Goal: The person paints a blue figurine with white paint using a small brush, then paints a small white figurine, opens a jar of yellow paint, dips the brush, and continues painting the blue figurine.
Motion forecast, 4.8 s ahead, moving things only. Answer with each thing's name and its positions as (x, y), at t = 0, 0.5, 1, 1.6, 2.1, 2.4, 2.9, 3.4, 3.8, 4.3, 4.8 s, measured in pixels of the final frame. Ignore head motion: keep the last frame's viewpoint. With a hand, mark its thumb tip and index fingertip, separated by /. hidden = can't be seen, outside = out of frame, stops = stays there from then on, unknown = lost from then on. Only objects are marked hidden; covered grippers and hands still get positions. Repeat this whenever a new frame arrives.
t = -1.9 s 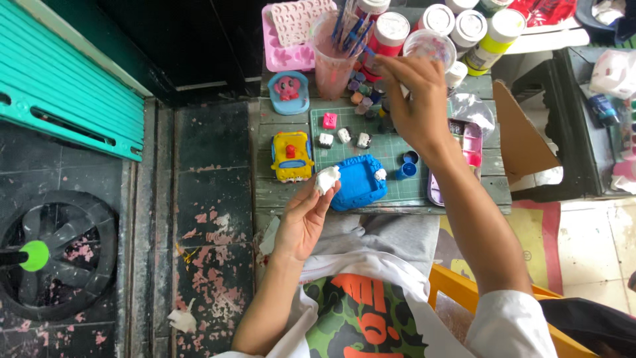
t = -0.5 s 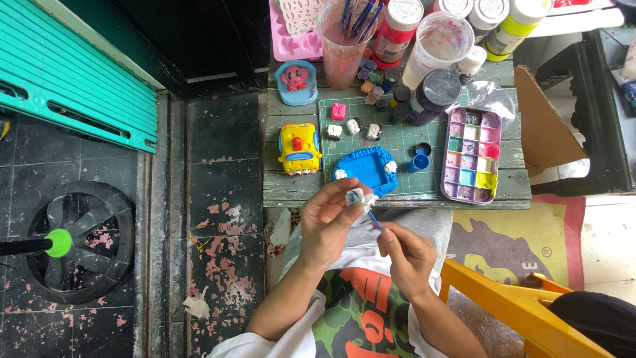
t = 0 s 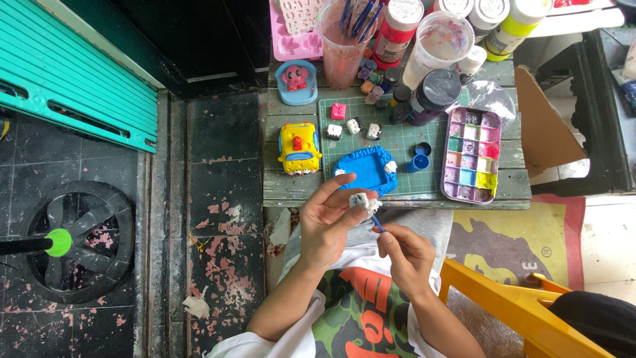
thin blue paintbrush: (379, 225) (386, 230) (388, 230) (382, 229) (391, 233) (396, 235) (401, 235) (399, 235) (405, 245) (443, 235) (455, 141)
crumpled white tissue: (364, 203) (370, 207) (369, 203) (360, 206) (367, 205) (368, 207) (368, 205) (360, 209) (355, 215) (355, 151) (352, 108)
left hand: (362, 212)/(353, 178) (364, 219)/(360, 176) (362, 217)/(357, 173) (361, 212)/(341, 187) (356, 212)/(340, 165) (360, 216)/(341, 167) (359, 214)/(342, 168) (365, 218)/(345, 172) (361, 218)/(341, 190) (359, 162)/(346, 139) (355, 122)/(358, 105)
right hand: (384, 235)/(378, 229) (398, 240)/(382, 242) (404, 242)/(387, 249) (391, 242)/(394, 236) (400, 245)/(404, 239) (402, 244)/(413, 242) (411, 243)/(417, 241) (408, 241)/(415, 241) (416, 256)/(418, 247) (475, 248)/(466, 243) (461, 154)/(456, 141)

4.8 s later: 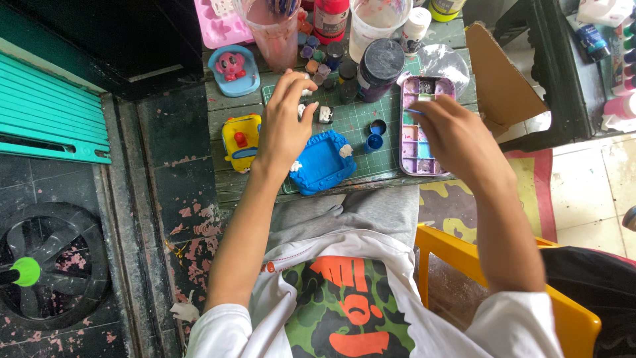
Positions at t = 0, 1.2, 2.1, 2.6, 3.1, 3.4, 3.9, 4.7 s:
thin blue paintbrush: (415, 111) hidden hidden (421, 178) (417, 202) (401, 211) (482, 115) hidden
crumpled white tissue: (304, 91) (295, 75) stops
small blue paint pot: (373, 143) (387, 162) (375, 177) (369, 178) (363, 182) (364, 193) (382, 132) (373, 119)
small black pot lid: (378, 127) (421, 135) (392, 172) (384, 176) (378, 180) (379, 190) (393, 130) (376, 113)
left hand: (312, 104)/(311, 86) (388, 173)/(377, 122) (377, 190)/(372, 165) (371, 191)/(368, 171) (367, 194)/(365, 173) (366, 204)/(364, 182) (357, 194)/(334, 141) (334, 198)/(305, 133)
right hand: (422, 124)/(416, 111) (420, 149)/(421, 124) (397, 188)/(398, 163) (395, 186)/(393, 161) (389, 197)/(391, 170) (381, 205)/(387, 179) (385, 145)/(404, 125) (353, 179)/(359, 152)

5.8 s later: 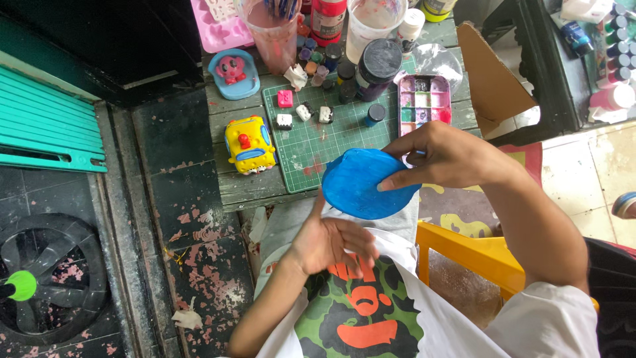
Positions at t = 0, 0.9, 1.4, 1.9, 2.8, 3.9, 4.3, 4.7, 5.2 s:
thin blue paintbrush: (421, 153) (443, 196) (489, 186) (511, 192) (490, 178) (468, 158) (469, 158) (464, 156) (457, 155)
blue clay tray figurine with white decorations: (368, 183) (365, 216) (357, 209) (341, 203) (349, 205) stops
left hand: (316, 190)/(373, 239) (332, 171)/(386, 180) (330, 190)/(345, 157) (322, 208)/(332, 182) (335, 217)/(339, 196) (334, 222)/(342, 201) stops
right hand: (385, 191)/(376, 163) (398, 221)/(382, 199) (435, 202)/(446, 165) (588, 204)/(516, 198) (489, 171)/(490, 175) (458, 151)/(461, 154) (457, 150)/(460, 152) (454, 149)/(459, 152) (447, 151)/(454, 153)

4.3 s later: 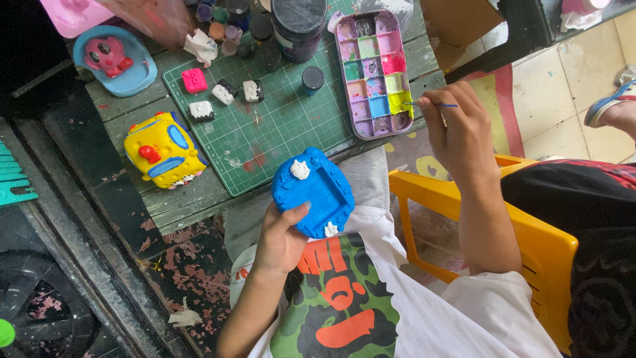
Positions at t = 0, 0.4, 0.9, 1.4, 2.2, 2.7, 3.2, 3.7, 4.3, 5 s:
thin blue paintbrush: (435, 104) (430, 103) (423, 104) (429, 102) (434, 100) (474, 73) hidden hidden (362, 74) (358, 106)
blue clay tray figurine with white decorations: (313, 194) (313, 194) (313, 194) (314, 194) (315, 193) (299, 176) (283, 174) (283, 183) (283, 193) (274, 181)
neon yellow paint jar: outside outside outside outside outside outside outside outside (304, 123) (310, 114)
white jar lid: hidden hidden hidden hidden hidden hidden outside outside (327, 75) (334, 97)
left hand: (303, 206)/(308, 178) (302, 207)/(308, 179) (304, 207)/(308, 181) (304, 206)/(310, 180) (304, 201)/(309, 175) (290, 179)/(293, 153) (276, 177)/(276, 157) (263, 186)/(285, 151) (260, 191)/(283, 159) (258, 190)/(251, 154)
right hand: (421, 98)/(425, 100) (418, 98)/(424, 101) (411, 101)/(419, 102) (416, 96)/(420, 99) (422, 96)/(423, 97) (466, 57)/(455, 62) outside outside (315, 121)/(326, 44) (326, 132)/(329, 65)

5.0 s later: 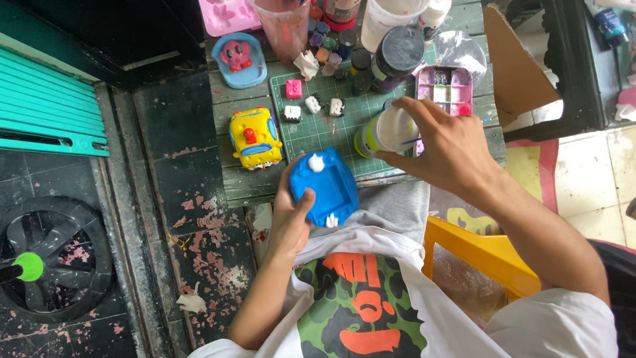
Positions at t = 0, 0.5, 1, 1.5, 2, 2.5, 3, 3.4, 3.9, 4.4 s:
thin blue paintbrush: (415, 140) (439, 136) (441, 135) (428, 158) (445, 189) (445, 190) (450, 217) (448, 205) (458, 202) (445, 222)
blue clay tray figurine with white decorations: (324, 187) (325, 163) (326, 158) stops
neon yellow paint jar: (376, 136) (379, 138) (376, 143) (395, 158) (396, 188) (394, 193) (387, 218) (383, 203) (376, 215) (371, 234)
white jar lid: (396, 128) (398, 128) (396, 133) (415, 152) (416, 182) (415, 190) (411, 218) (407, 203) (401, 215) (398, 236)
left hand: (306, 192)/(303, 161) (336, 164)/(287, 129) (365, 170)/(303, 120) (420, 179)/(395, 133) (412, 213)/(407, 160) (405, 221)/(410, 171) (390, 245)/(411, 203) (393, 233)/(403, 187) (378, 249)/(399, 209) (368, 266)/(392, 232)
right hand: (380, 156)/(399, 101) (377, 158)/(401, 102) (370, 156)/(411, 116) (388, 180)/(418, 133) (425, 218)/(402, 154) (429, 227)/(407, 163) (441, 235)/(400, 204) (410, 235)/(402, 173) (405, 256)/(396, 186) (418, 255)/(385, 226)

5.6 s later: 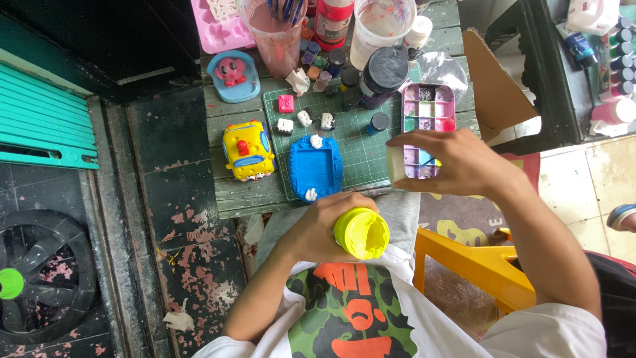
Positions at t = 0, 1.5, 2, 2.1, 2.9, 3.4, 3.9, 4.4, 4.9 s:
thin blue paintbrush: hidden (430, 256) (417, 278) (417, 279) (409, 263) (411, 258) (472, 218) (444, 247) (406, 234)
neon yellow paint jar: (360, 232) (345, 215) (344, 212) (344, 212) (347, 195) (348, 187) (366, 172) (359, 174) (365, 180)
left hand: (369, 255)/(373, 214) (371, 204)/(337, 189) (378, 196)/(338, 211) (378, 196)/(339, 211) (379, 174)/(341, 187) (379, 168)/(343, 173) (371, 169)/(359, 142) (376, 188)/(361, 149) (377, 192)/(366, 156)
right hand: (402, 189)/(392, 143) (364, 275)/(369, 238) (359, 258)/(369, 248) (358, 258)/(369, 247) (359, 235)/(373, 221) (369, 235)/(385, 221) (488, 208)/(469, 195) (403, 223)/(412, 209) (356, 242)/(389, 215)

